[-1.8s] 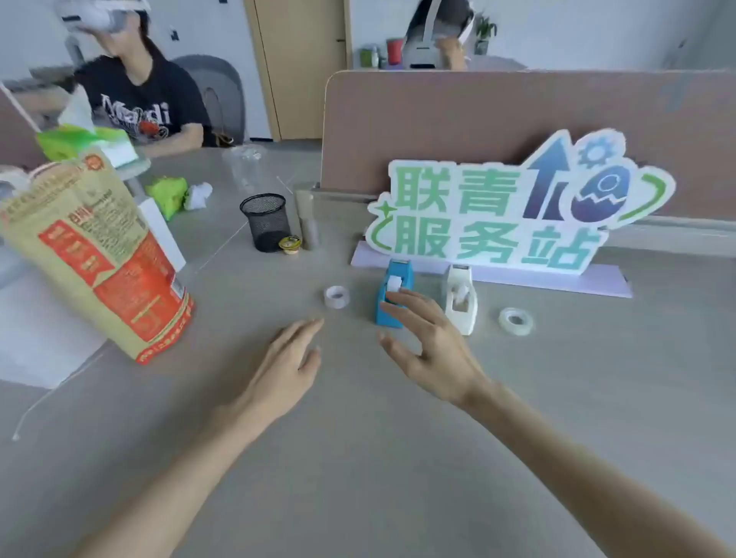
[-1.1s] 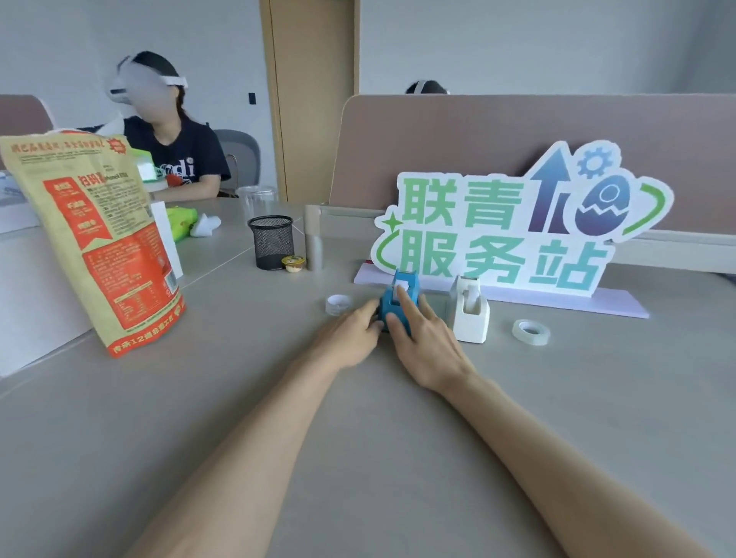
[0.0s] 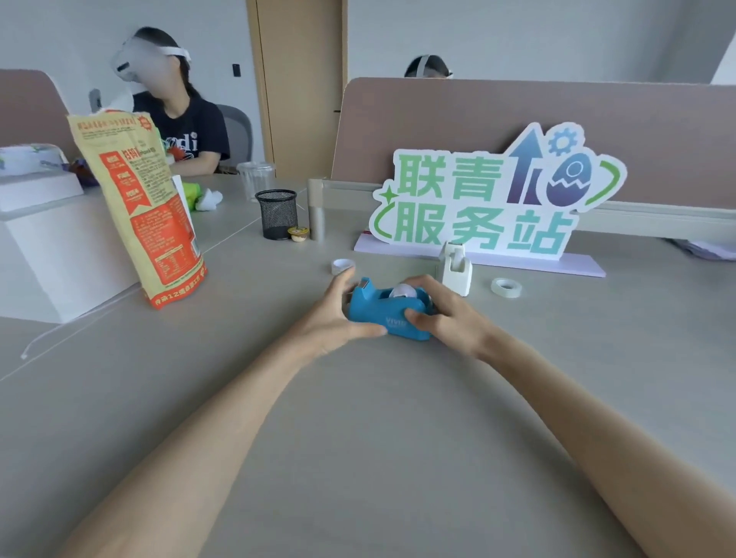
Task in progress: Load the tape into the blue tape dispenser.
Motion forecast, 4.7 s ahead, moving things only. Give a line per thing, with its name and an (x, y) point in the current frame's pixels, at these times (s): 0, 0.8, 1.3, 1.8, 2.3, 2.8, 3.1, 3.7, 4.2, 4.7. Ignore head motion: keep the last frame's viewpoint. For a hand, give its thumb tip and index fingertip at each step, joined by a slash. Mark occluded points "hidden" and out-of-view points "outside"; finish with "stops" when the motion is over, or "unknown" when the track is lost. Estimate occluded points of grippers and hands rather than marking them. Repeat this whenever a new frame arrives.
empty white tape core: (403, 293) (398, 295) (408, 281) (384, 321) (399, 323) (389, 327) (386, 336) (392, 330) stops
small white plastic spindle: hidden hidden (408, 283) (385, 321) (374, 328) (330, 336) (320, 328) (345, 304) (375, 295) (378, 294)
left hand: (386, 331)/(360, 272) (373, 317)/(368, 289) (380, 304)/(372, 278) (389, 315)/(381, 315) (378, 332)/(381, 310) (362, 340)/(352, 311) (336, 335)/(323, 330) (339, 301)/(343, 297) (328, 288)/(341, 287) (337, 278)/(333, 277)
right hand: (409, 312)/(399, 298) (424, 289)/(396, 292) (426, 276)/(410, 268) (393, 315)/(384, 307) (400, 321)/(394, 322) (393, 318)/(388, 324) (385, 319)/(384, 314) (370, 334)/(370, 294) (383, 307)/(380, 293) (383, 304)/(381, 292)

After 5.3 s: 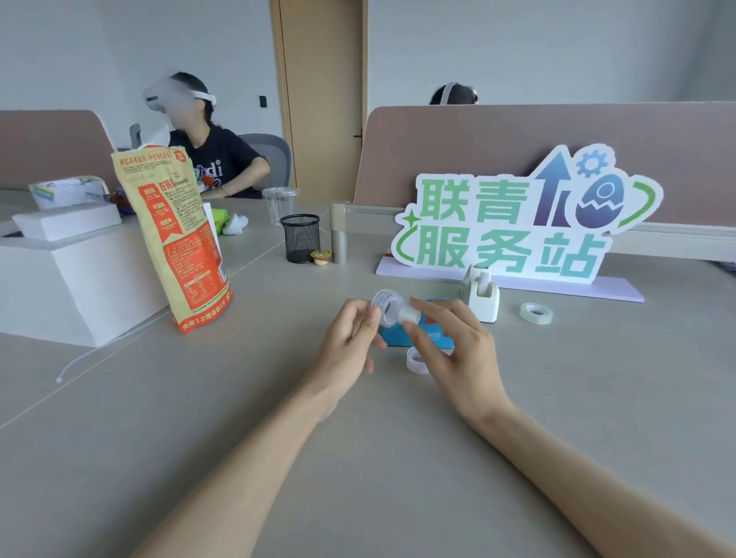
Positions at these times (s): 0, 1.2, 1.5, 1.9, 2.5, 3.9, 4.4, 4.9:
clear tape roll: (386, 307) (399, 312) (400, 309) (403, 313) (419, 317) (430, 305) stops
left hand: (376, 310)/(383, 317) (393, 317)/(399, 313) (392, 315)/(395, 307) (394, 321)/(399, 310) (411, 323)/(406, 313) (408, 295)/(409, 300) (401, 302)/(401, 308) (394, 296)/(395, 305)
right hand: (412, 327)/(412, 301) (413, 320)/(421, 312) (410, 318)/(413, 306) (407, 327)/(415, 312) (419, 325)/(420, 297) (440, 303)/(425, 292) (445, 302)/(431, 301) (435, 308)/(426, 298)

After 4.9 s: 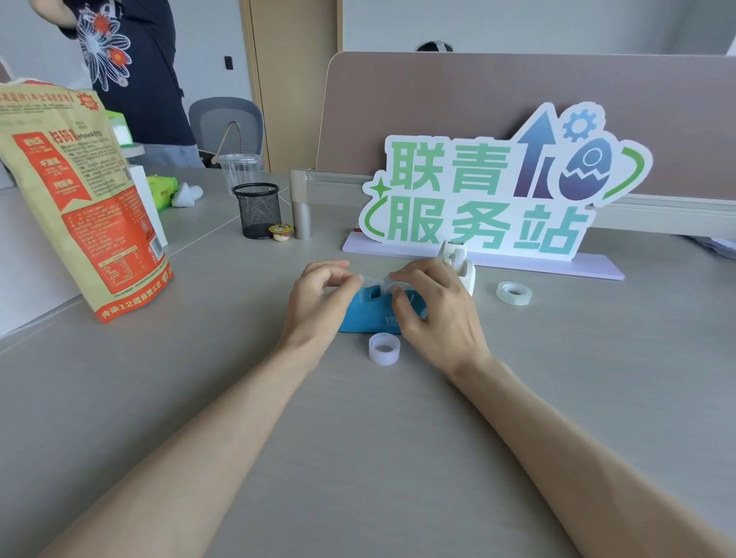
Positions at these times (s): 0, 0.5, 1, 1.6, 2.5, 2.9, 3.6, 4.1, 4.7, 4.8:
blue tape dispenser: (379, 313) (372, 308) (369, 309) (370, 309) (369, 313) (377, 311) (376, 302) (375, 284) (377, 263) (377, 262)
clear tape roll: (399, 289) (394, 286) (395, 285) (395, 285) (395, 285) (395, 285) (382, 286) (377, 269) (378, 248) (379, 247)
left hand: (356, 276)/(357, 286) (313, 266)/(319, 269) (304, 275)/(306, 278) (316, 295)/(316, 301) (329, 309)/(331, 306) (337, 306)/(337, 314) (351, 316)/(348, 310) (369, 310)/(359, 282) (367, 282)/(359, 278) (360, 284)/(358, 277)
right hand: (402, 289)/(392, 278) (395, 296)/(392, 262) (391, 295)/(392, 260) (391, 295)/(395, 257) (391, 296)/(396, 257) (397, 290)/(407, 258) (391, 317)/(401, 264) (378, 298)/(385, 273) (382, 279)/(391, 275) (388, 287)/(393, 278)

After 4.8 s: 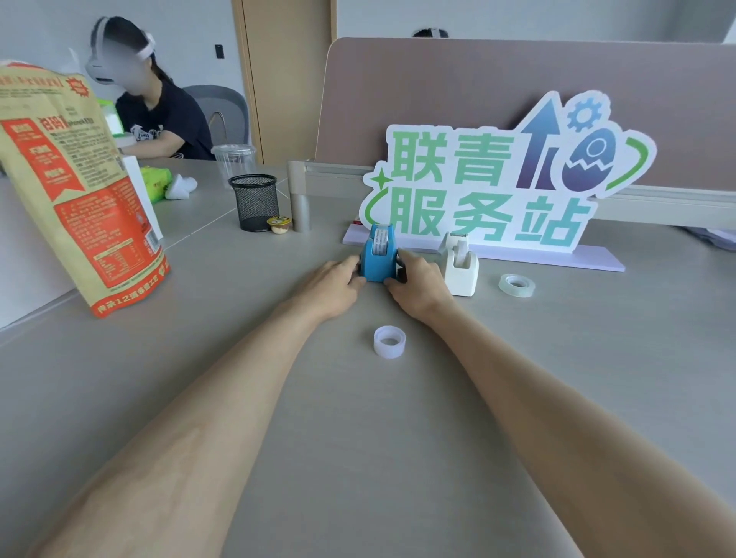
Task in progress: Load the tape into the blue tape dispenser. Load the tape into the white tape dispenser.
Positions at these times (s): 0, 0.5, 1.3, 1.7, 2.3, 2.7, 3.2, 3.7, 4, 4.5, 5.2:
white tape dispenser: (459, 266) (459, 266) (459, 266) (455, 260) (461, 345) (467, 349) (486, 356) (528, 322) stops
empty white tape core: (390, 342) (393, 348) (345, 260) stops
empty white tape core: (461, 253) (461, 253) (461, 253) (460, 254) (471, 313) (471, 315) (470, 317) (473, 343) (477, 338) (482, 348) (504, 332)
small white plastic spindle: hidden hidden hidden hidden hidden hidden hidden (470, 346) (474, 337) (474, 344) (474, 325)
left hand: (362, 277)/(360, 270) (399, 363)/(397, 338) (341, 263)/(335, 252) (348, 295)/(345, 286) (430, 350)/(411, 283) (426, 338)/(420, 304) (422, 336)/(418, 301) (420, 311)/(417, 285) (471, 351)/(458, 333) (479, 350)/(466, 331) (477, 333)/(463, 319)
right hand: (390, 279)/(395, 271) (414, 317)/(409, 322) (419, 302)/(412, 293) (446, 277)/(488, 234) (497, 363)/(459, 321) (459, 308)/(441, 306) (480, 298)/(460, 310) (480, 333)/(480, 335) (483, 328)/(488, 330) (480, 334)/(507, 338) (495, 324)/(522, 325)

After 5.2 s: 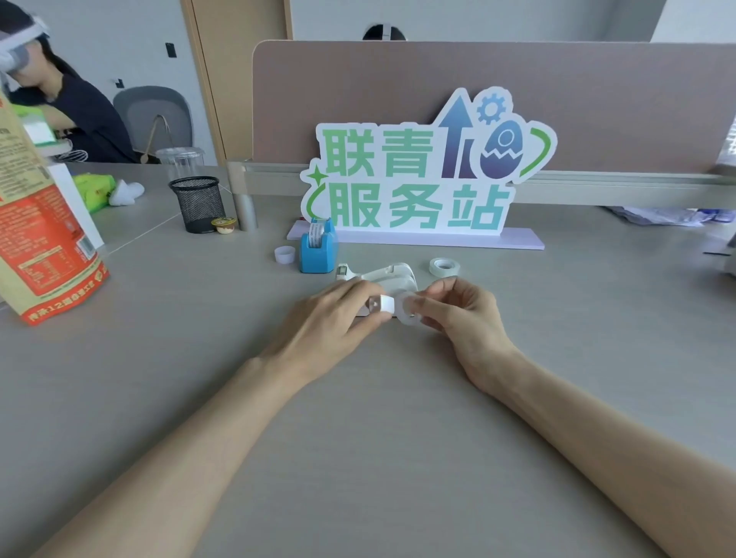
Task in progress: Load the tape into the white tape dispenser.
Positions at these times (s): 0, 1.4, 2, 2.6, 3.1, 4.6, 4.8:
greenish clear tape roll: (444, 268) (416, 275) (404, 285) (397, 287) (401, 288) stops
empty white tape core: (408, 307) (419, 327) stops
small white plastic spindle: (385, 304) (384, 283) (393, 286) (388, 286) (393, 291) stops
left hand: (386, 310)/(378, 299) (388, 293)/(383, 278) (395, 294)/(391, 277) (390, 296)/(387, 283) (394, 300)/(393, 285) (397, 296)/(396, 281) (398, 295)/(397, 285)
right hand: (406, 302)/(426, 301) (426, 289)/(425, 287) (414, 299)/(404, 295) (407, 307)/(400, 299) (408, 303)/(395, 294) (415, 298)/(404, 287) (411, 300)/(399, 289)

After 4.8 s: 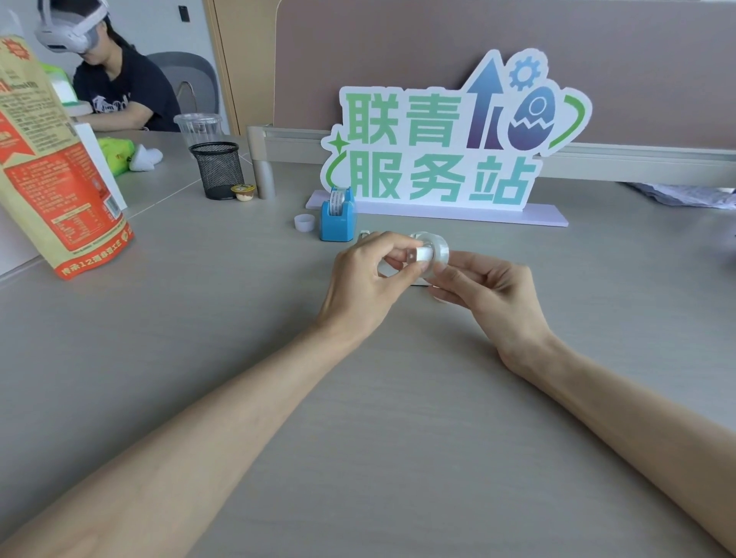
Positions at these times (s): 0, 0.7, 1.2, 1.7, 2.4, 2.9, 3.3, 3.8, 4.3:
greenish clear tape roll: (430, 253) (433, 254) (430, 255) (431, 256) (430, 261) (431, 261) (431, 258) (436, 256) (415, 267)
small white plastic spindle: (422, 254) (426, 254) (423, 258) (425, 257) (423, 263) (424, 262) (424, 260) (429, 260) (419, 270)
right hand: (436, 265)/(423, 255) (438, 263)/(425, 249) (440, 269)/(423, 255) (439, 267)/(425, 254) (441, 278)/(420, 260) (443, 279)/(420, 267) (441, 279)/(421, 268) (444, 262)/(429, 245) (422, 283)/(412, 251)

